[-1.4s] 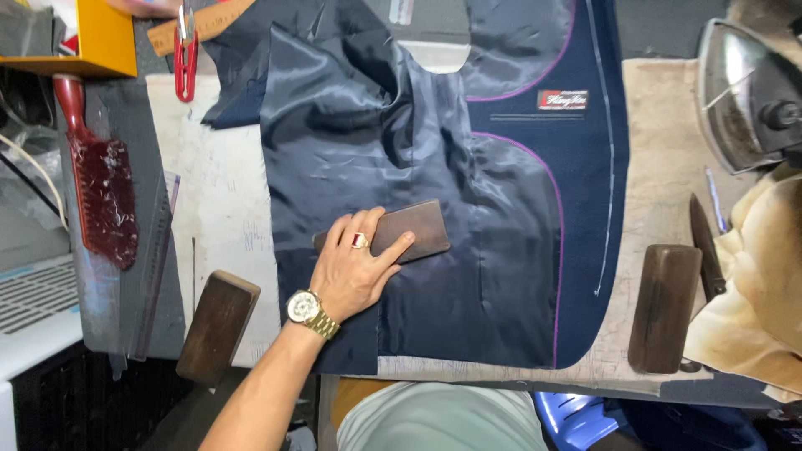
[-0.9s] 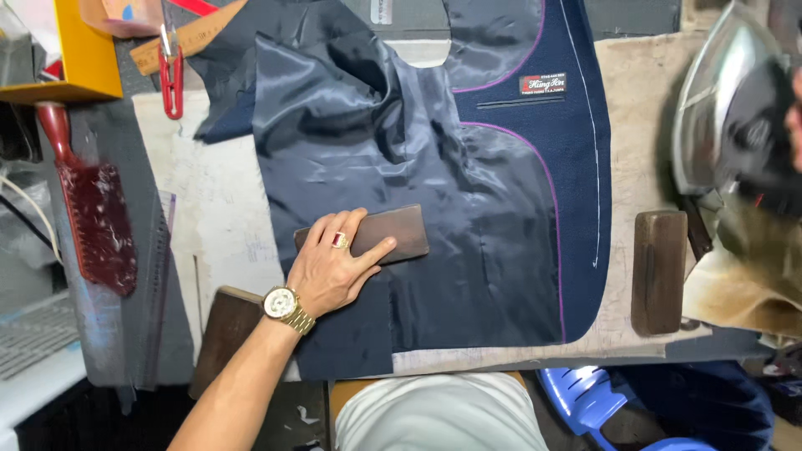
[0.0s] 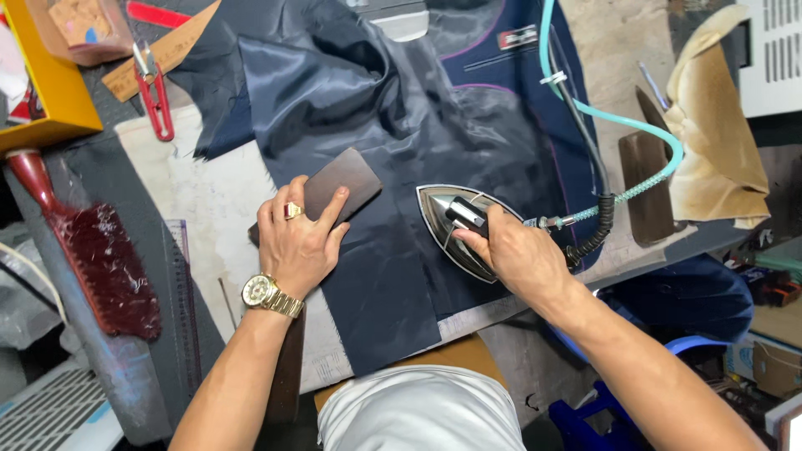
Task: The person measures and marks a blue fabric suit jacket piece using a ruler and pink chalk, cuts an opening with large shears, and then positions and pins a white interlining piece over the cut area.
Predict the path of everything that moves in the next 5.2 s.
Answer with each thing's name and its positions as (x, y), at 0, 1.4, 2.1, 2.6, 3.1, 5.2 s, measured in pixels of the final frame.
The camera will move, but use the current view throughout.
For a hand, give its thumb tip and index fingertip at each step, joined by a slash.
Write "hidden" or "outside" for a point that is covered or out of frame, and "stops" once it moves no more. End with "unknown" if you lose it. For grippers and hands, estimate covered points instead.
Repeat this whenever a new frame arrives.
dark wooden pressing block: (323, 197) (233, 198) stops
steam iron: (474, 231) outside stops
left hand: (348, 219)/(348, 191) (396, 275)/(384, 247) (440, 334)/(426, 308) (411, 302)/(416, 287) (398, 301)/(402, 282) (44, 56)/(52, 43)
right hand: (463, 234)/(495, 227) (606, 39)/(599, 38) (457, 302)/(453, 296) (432, 324)/(430, 315) (426, 333)/(426, 324) (491, 179)/(480, 178)

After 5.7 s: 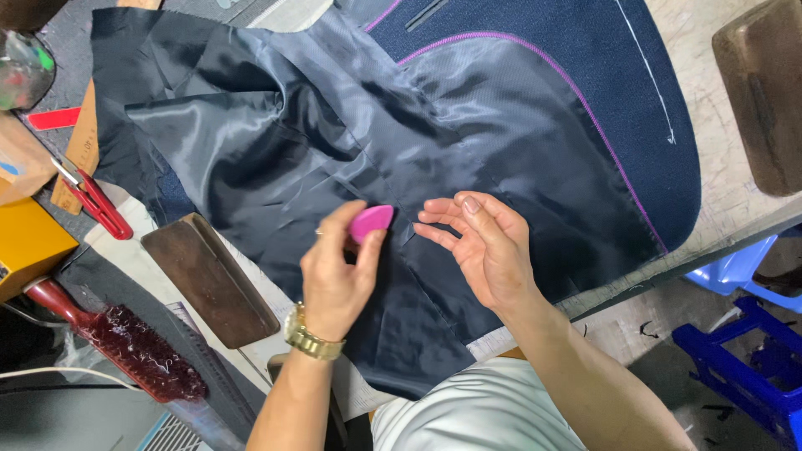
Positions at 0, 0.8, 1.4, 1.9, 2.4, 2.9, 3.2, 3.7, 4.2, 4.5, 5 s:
dark wooden pressing block: (209, 281) (209, 281) (207, 285) (151, 220) (129, 238) stops
pink tailor's chalk: (371, 223) (405, 221) (458, 304) (547, 292) (611, 280) (464, 312) (436, 350) (448, 348) (430, 356) (416, 337) (446, 230)
clear plastic ruler: (211, 366) (211, 366) (211, 366) (223, 363) (235, 361) (221, 365) (336, 241) (346, 222) (344, 216) (370, 232) (382, 218)
left hand: (369, 231)/(350, 202) (398, 231)/(405, 209) (271, 315)/(208, 310) (174, 285)/(124, 248) (234, 381)/(217, 383) (233, 409)/(225, 399) (302, 287)/(292, 262) (322, 274)/(321, 265) (333, 281)/(333, 276) (333, 279)/(335, 270) (337, 245)/(365, 212)
right hand: (465, 204)/(453, 202) (466, 205)/(453, 202) (453, 311)/(442, 294) (552, 292)/(537, 283) (613, 291)/(600, 267) (466, 320)/(453, 307) (434, 358)/(432, 348) (443, 352)/(446, 345) (425, 357)/(446, 354) (413, 338)/(429, 336) (441, 240)/(437, 225)

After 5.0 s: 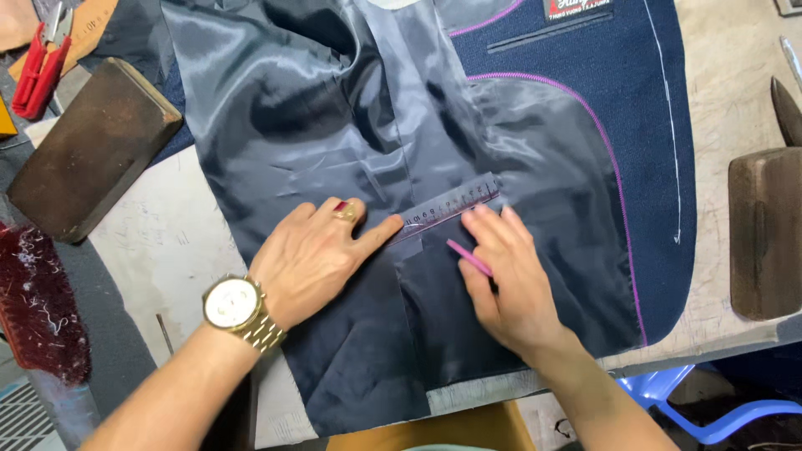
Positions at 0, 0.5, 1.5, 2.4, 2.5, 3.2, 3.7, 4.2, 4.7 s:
pink tailor's chalk: (470, 258) (471, 250) (472, 248) (453, 270) (434, 281) (386, 277) (389, 274) (472, 258) (384, 369)
clear plastic ruler: (403, 225) (410, 230) (395, 232) (391, 240) (394, 238) (399, 236) (401, 237) (384, 225) (318, 207)
left hand: (347, 237)/(391, 213) (359, 233)/(418, 226) (367, 238)/(417, 228) (362, 236)/(415, 230) (363, 232)/(417, 230) (367, 239)/(412, 232) (366, 240)/(414, 230) (349, 233)/(395, 222) (406, 383)/(404, 362)
right hand: (462, 267)/(462, 251) (467, 254)/(464, 242) (461, 247)/(468, 248) (457, 274)/(456, 263) (444, 282)/(437, 265) (396, 282)/(381, 274) (400, 278)/(384, 266) (487, 267)/(474, 261) (404, 374)/(389, 367)

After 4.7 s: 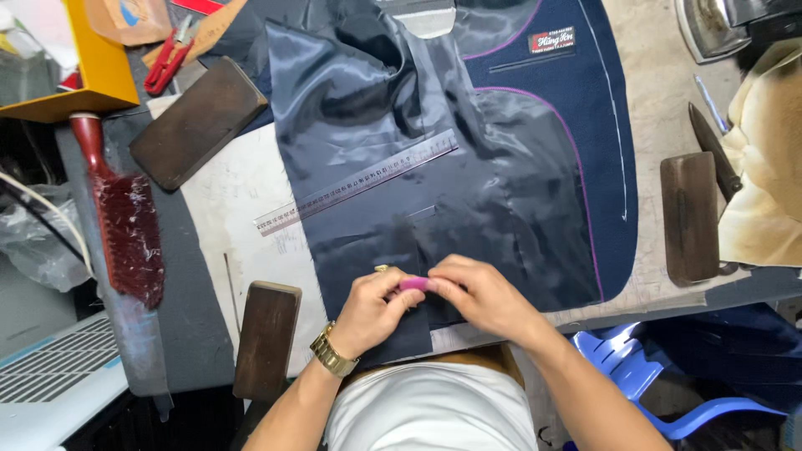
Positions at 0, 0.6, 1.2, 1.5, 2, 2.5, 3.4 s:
pink tailor's chalk: (414, 284) (377, 206) (384, 196) (382, 197) (383, 197) (387, 224) (392, 224)
left hand: (428, 299)/(426, 284) (385, 210)/(382, 208) (389, 199)/(387, 197) (388, 199)/(386, 197) (389, 197)/(387, 198) (391, 228)/(388, 238) (391, 228)/(390, 238)
right hand: (430, 282)/(419, 280) (416, 218)/(420, 230) (421, 216)/(423, 230) (420, 215)/(422, 227) (418, 212)/(418, 223) stops

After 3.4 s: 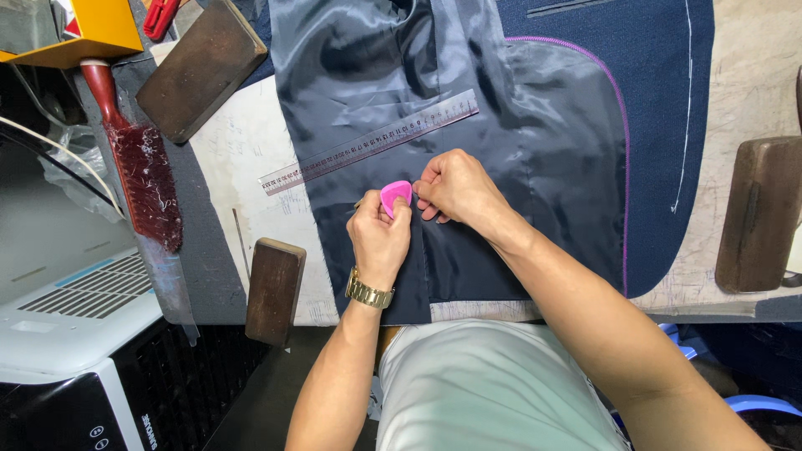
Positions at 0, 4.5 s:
left hand: (395, 201)/(393, 212) (405, 290)/(401, 269)
right hand: (416, 192)/(420, 201) (556, 350)/(554, 318)

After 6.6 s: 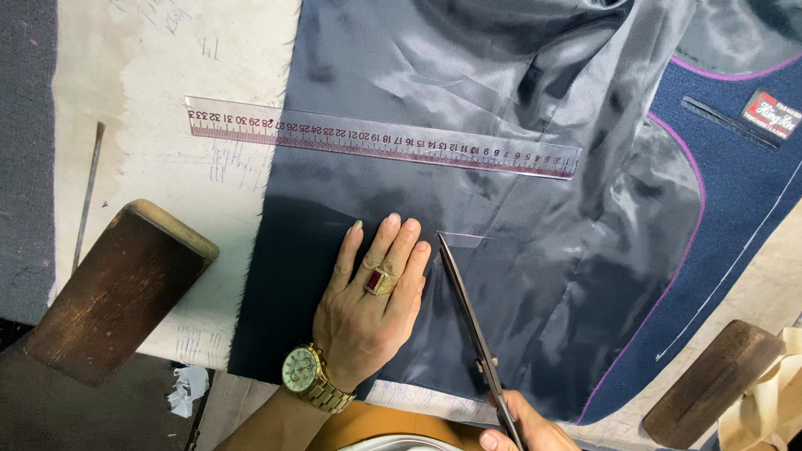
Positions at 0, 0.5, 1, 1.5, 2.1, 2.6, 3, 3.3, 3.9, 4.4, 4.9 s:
clear plastic ruler: (382, 138) (382, 138) (382, 138) (382, 138) (382, 138) (270, 111) (97, 125) stops
large tailor's shears: (484, 357) (485, 358) (487, 357) (487, 353) (688, 359) (701, 346) (720, 353) stops
navy jacket piece with satin lining: (516, 175) (516, 175) (516, 175) (516, 175) (516, 175) (516, 175) (529, 181) (529, 179) (516, 165) stops
left hand: (422, 266)/(428, 246) (422, 268)/(428, 243) (421, 267)/(429, 245) (423, 268)/(430, 244) (411, 284)/(419, 255) (153, 170)/(172, 170) (281, 395)/(271, 381) (318, 386)/(293, 379) (433, 255)/(452, 243) (426, 243)/(453, 230) (427, 267)/(453, 232)
right hand: (483, 429)/(486, 404) (484, 434)/(483, 400) (485, 434)/(486, 402) (482, 424)/(490, 395) (638, 383)/(651, 421) (651, 400)/(681, 382) (469, 309)/(469, 296) (461, 289)/(464, 279) (456, 287)/(464, 269) (454, 284)/(454, 266) (459, 287)/(460, 276)

